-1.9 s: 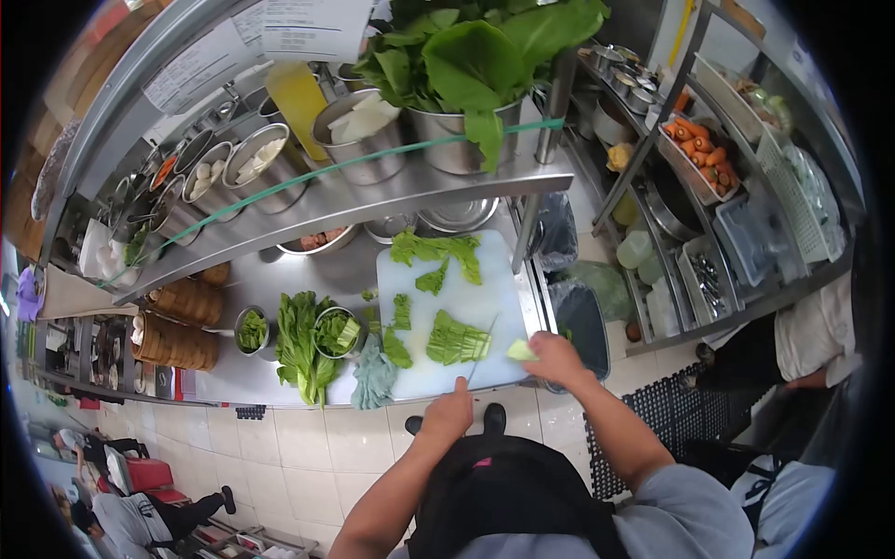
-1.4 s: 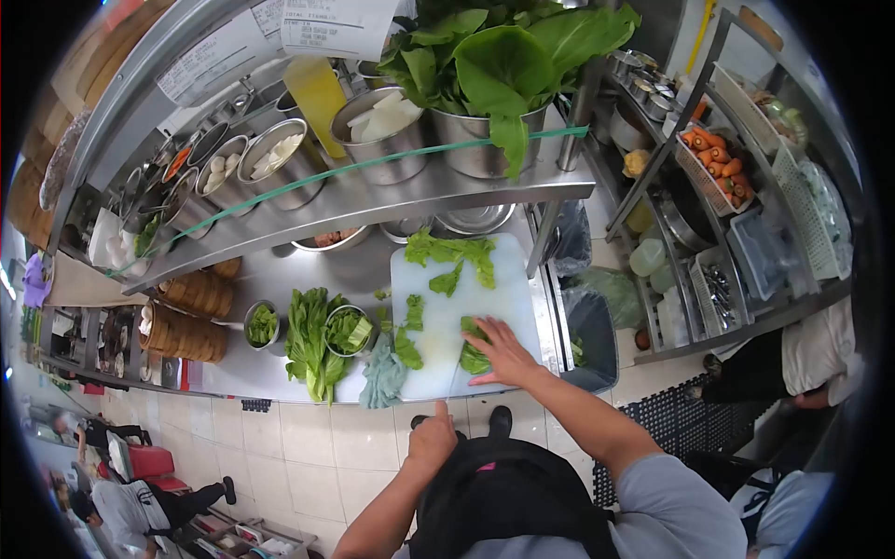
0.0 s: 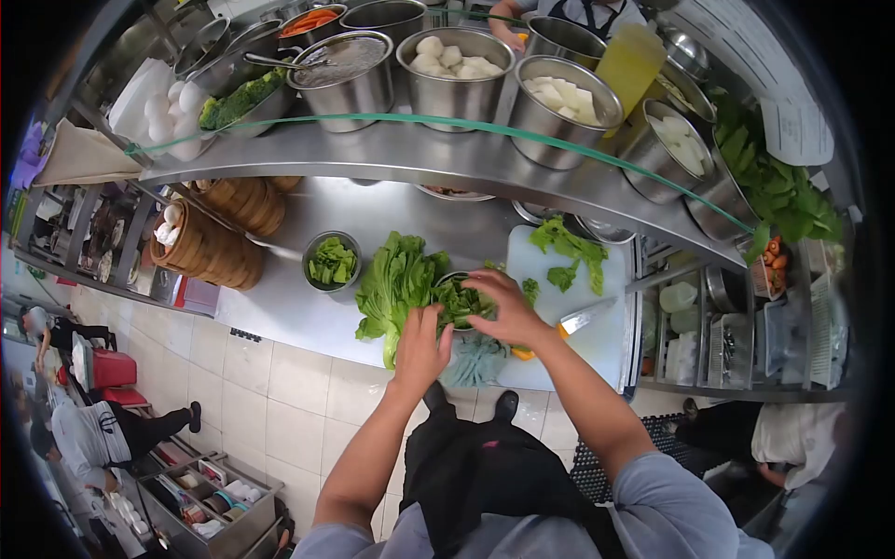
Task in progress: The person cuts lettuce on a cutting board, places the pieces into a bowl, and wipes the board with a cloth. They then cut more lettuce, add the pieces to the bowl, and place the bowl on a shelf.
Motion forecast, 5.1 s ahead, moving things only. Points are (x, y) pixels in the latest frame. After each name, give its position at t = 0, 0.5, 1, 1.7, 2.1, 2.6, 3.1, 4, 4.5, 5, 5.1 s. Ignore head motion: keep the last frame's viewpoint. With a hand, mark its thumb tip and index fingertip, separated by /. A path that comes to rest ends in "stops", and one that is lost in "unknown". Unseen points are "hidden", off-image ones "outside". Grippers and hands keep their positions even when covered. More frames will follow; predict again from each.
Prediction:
steel cup of chopped lettuce: (459, 300) (459, 300) (459, 300) (459, 300) (459, 300) (459, 300) (459, 300) (481, 334) (454, 202) (528, 36) (526, 24)
left hand: (446, 324)/(440, 303) (446, 316)/(446, 304) (472, 313)/(478, 282) (473, 312)/(484, 279) (475, 323)/(485, 302) (469, 324)/(469, 279) (467, 311)/(471, 281) (482, 368)/(504, 294) (482, 346)/(585, 141) (595, 57)/outside (592, 42)/outside
right hand: (469, 315)/(466, 288) (476, 309)/(475, 307) (520, 317)/(529, 298) (525, 336)/(525, 326) (532, 307)/(541, 297) (481, 313)/(487, 298) (484, 316)/(487, 303) (501, 361)/(510, 337) (581, 338)/(585, 319) (618, 354)/(620, 341) (626, 359)/(628, 346)

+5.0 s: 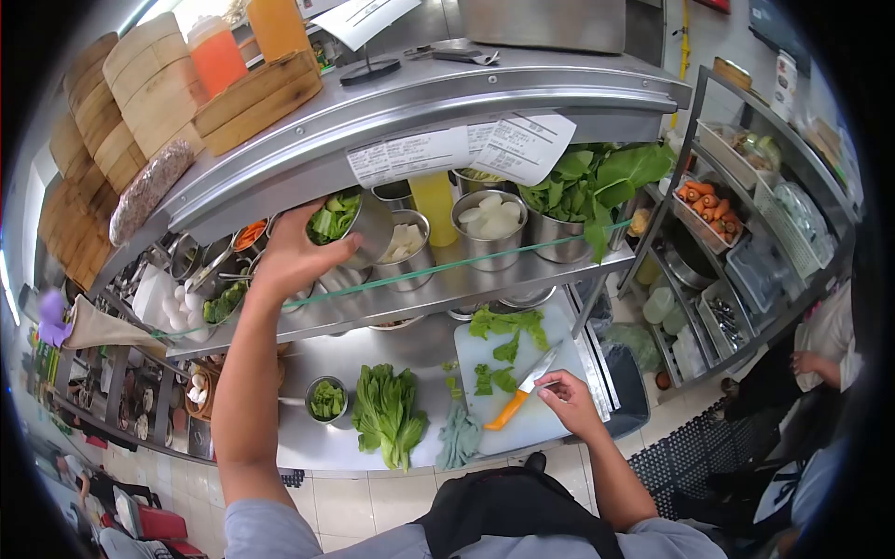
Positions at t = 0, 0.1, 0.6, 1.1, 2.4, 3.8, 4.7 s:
steel cup of chopped lettuce: (347, 224) (350, 209) (345, 209) (342, 209) (341, 202) stops
steel cup of shredded greens: (393, 193) (393, 193) (393, 193) (393, 193) (379, 238) (500, 381) (486, 354)
left hand: (354, 237)/(337, 193) (363, 218)/(344, 184) (323, 165)/(313, 152) (330, 146)/(319, 136) (337, 215)/(324, 240) (477, 370)/(490, 358) (455, 390)/(451, 372)
right hand: (540, 391)/(539, 380) (553, 391)/(551, 381) (576, 395)/(576, 385) (579, 407)/(580, 398) (519, 397)/(510, 386) (543, 350)/(495, 351) (550, 340)/(483, 348)

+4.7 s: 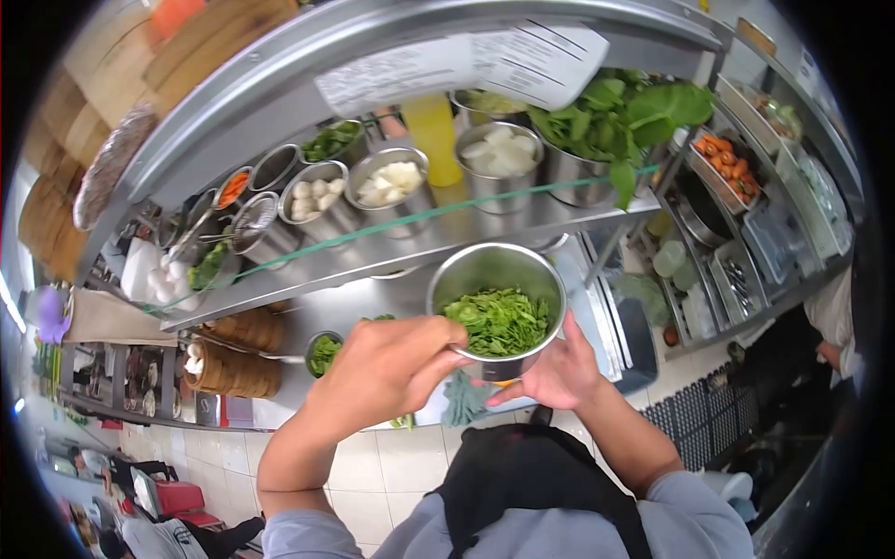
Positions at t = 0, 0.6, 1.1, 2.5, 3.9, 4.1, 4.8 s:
orange-handled knife: (533, 343) (533, 343) (533, 343) (533, 343) (533, 343) (533, 343) (549, 335)
steel cup of shredded greens: (495, 310) (336, 140) (388, 122) (386, 130) stops
loose lettuce leaf scraps: (516, 275) (516, 275) (516, 275) (495, 310) (608, 299) (651, 319) (634, 338)
left hand: (461, 359)/(455, 339) (312, 140)/(309, 133) (379, 108)/(381, 114) (459, 340)/(459, 320) (594, 307)/(599, 286) (641, 324)/(648, 296) (534, 372)/(525, 354)
right hand: (570, 298)/(493, 305) (570, 341)/(545, 321) (592, 365)/(580, 350) (512, 340)/(501, 303) (610, 303)/(603, 286) (652, 330)/(652, 302) (542, 354)/(556, 345)

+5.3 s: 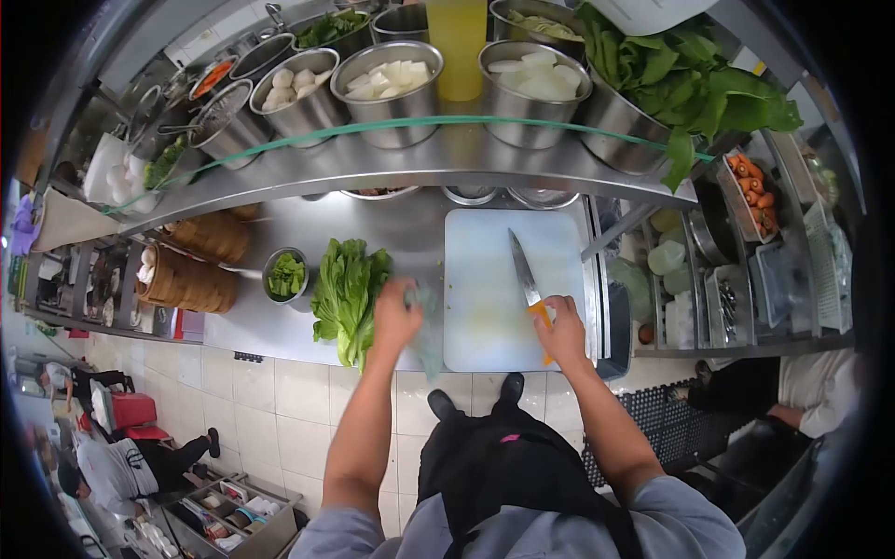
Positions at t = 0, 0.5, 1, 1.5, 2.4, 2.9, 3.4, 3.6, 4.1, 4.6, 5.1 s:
blue-green cloth: (424, 319) (423, 279) (432, 328) (455, 374) (436, 337) (436, 337) (401, 305) (353, 275) (422, 315) (359, 316) (402, 337)
bunch of whole lettuce: (348, 298) (348, 298) (348, 298) (348, 298) (329, 292) (523, 309) (593, 341) (590, 347) (544, 326) (499, 296) (462, 284)
left hand: (414, 300)/(415, 281) (426, 261)/(431, 244) (427, 339)/(436, 328) (448, 376)/(458, 359) (340, 330)/(336, 313) (469, 379)/(473, 344) (361, 288)/(362, 272) (363, 270)/(340, 251) (420, 331)/(432, 316) (377, 331)/(376, 310) (288, 299)/(288, 291)
right hand: (540, 312)/(549, 300) (505, 393)/(506, 388) (454, 368)/(436, 370) (507, 379)/(502, 386) (410, 379)/(415, 350) (504, 337)/(491, 321) (572, 376)/(567, 360) (569, 385)/(570, 364) (528, 375)/(528, 355) (488, 343)/(502, 317) (470, 335)/(496, 281)

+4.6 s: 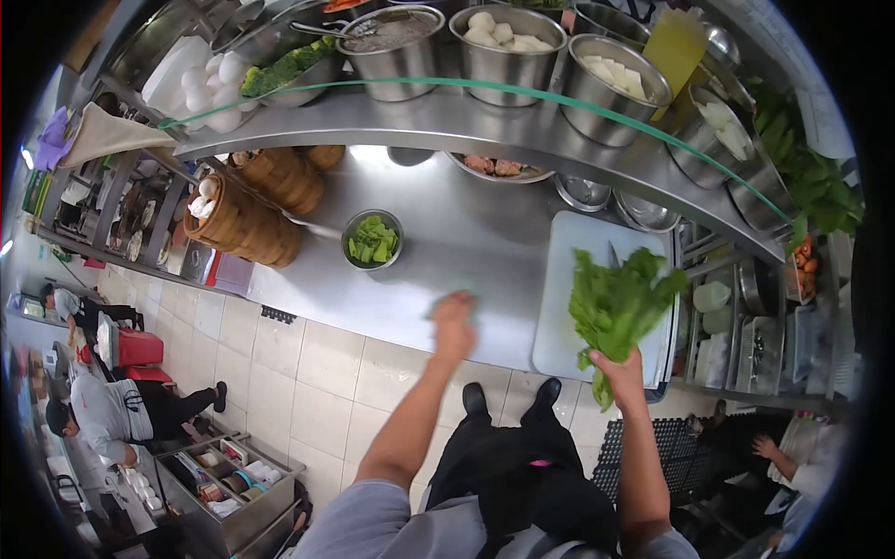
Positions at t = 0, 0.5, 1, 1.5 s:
steel cup of chopped lettuce: (372, 239) (373, 241) (575, 297) (610, 328)
blue-green cloth: (454, 299) (501, 329) stops
bunch of whole lettuce: (618, 307) (585, 288) (665, 311) (665, 311)
left hand: (466, 318)/(471, 296) (375, 267)/(376, 257) (571, 371)/(588, 350) (631, 348)/(652, 318)
right hand: (594, 350)/(606, 327) (569, 339)/(605, 291) (619, 299)/(583, 282) (666, 318)/(633, 302)

